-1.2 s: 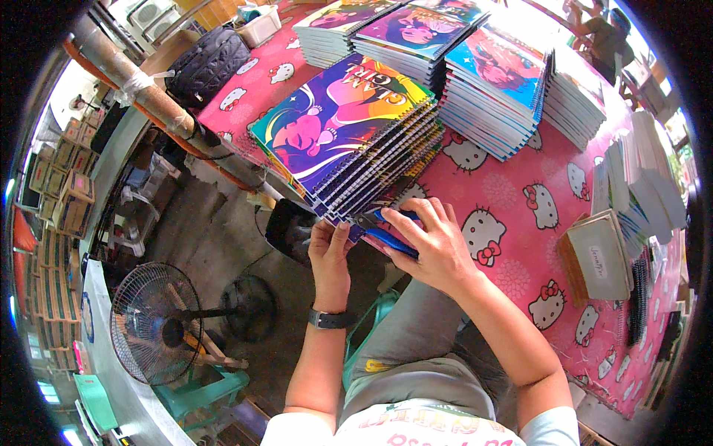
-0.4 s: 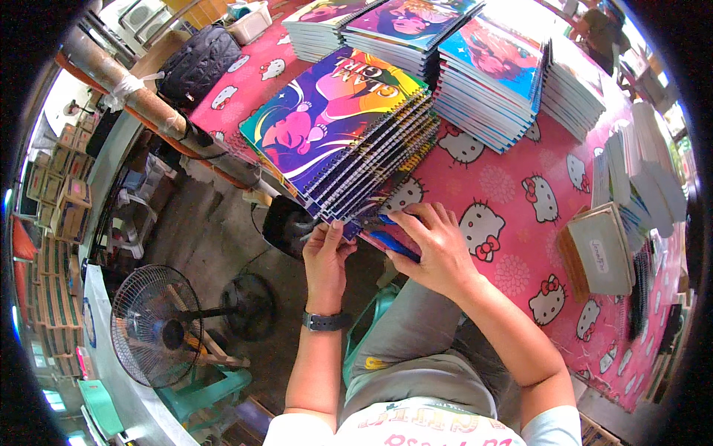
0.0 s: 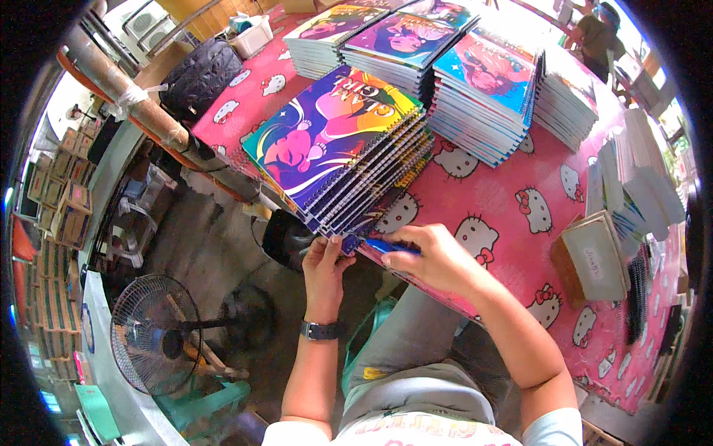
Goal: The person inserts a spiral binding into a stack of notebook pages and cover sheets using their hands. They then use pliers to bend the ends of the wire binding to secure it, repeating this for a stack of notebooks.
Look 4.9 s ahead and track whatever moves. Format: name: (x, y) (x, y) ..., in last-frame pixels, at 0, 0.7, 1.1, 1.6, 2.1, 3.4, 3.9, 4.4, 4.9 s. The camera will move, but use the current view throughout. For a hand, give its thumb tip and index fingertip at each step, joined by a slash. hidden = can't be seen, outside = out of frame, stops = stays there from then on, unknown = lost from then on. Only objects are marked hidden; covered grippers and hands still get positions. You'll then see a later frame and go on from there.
stack of purple Glam Girl spiral notebooks: (332, 143) (334, 146) (335, 145) (337, 145) (338, 145) (324, 159) (365, 178) (355, 181) (370, 180)
blue-handled pliers: (382, 246) (385, 269) (385, 266) (393, 258) (388, 260) (538, 236) stops
left hand: (334, 234)/(337, 241) (337, 238)/(341, 251) (337, 238)/(341, 252) (341, 238)/(346, 252) (341, 238)/(346, 252) (273, 193)/(265, 166) (314, 234)/(333, 221) (306, 228)/(321, 214) (305, 220)/(337, 204)
right hand: (388, 261)/(392, 246) (395, 286)/(391, 247) (392, 281)/(395, 260) (406, 274)/(403, 237) (400, 276)/(396, 240) (405, 190)/(404, 177) (405, 151)/(399, 157) (495, 143)/(498, 111) (465, 204)/(442, 188)

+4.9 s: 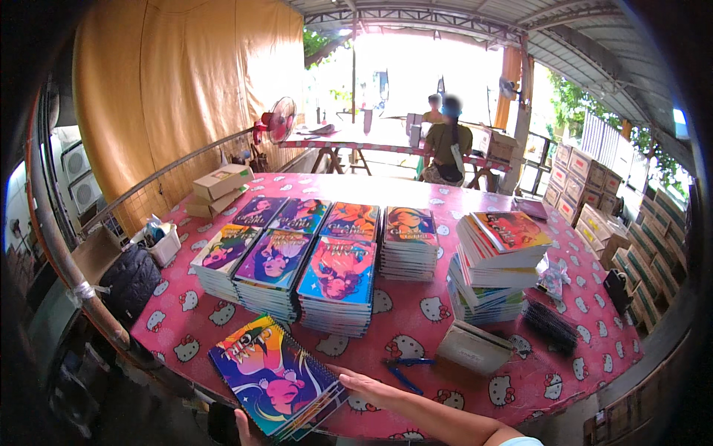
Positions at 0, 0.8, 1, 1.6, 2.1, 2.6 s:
stack of purple Glam Girl spiral notebooks: (273, 377) (289, 376) (289, 376) (286, 382) (284, 384) (285, 377)
left hand: (238, 411)/(257, 396) (215, 405)/(219, 386) (205, 352)/(229, 354) (242, 418)/(269, 404) (199, 393)/(232, 384) (225, 365)/(256, 369)
right hand: (339, 375)/(326, 365) (371, 354)/(365, 346) (368, 383)/(351, 379) (308, 351)/(307, 356) (342, 416)/(340, 398) (322, 389)/(331, 367)

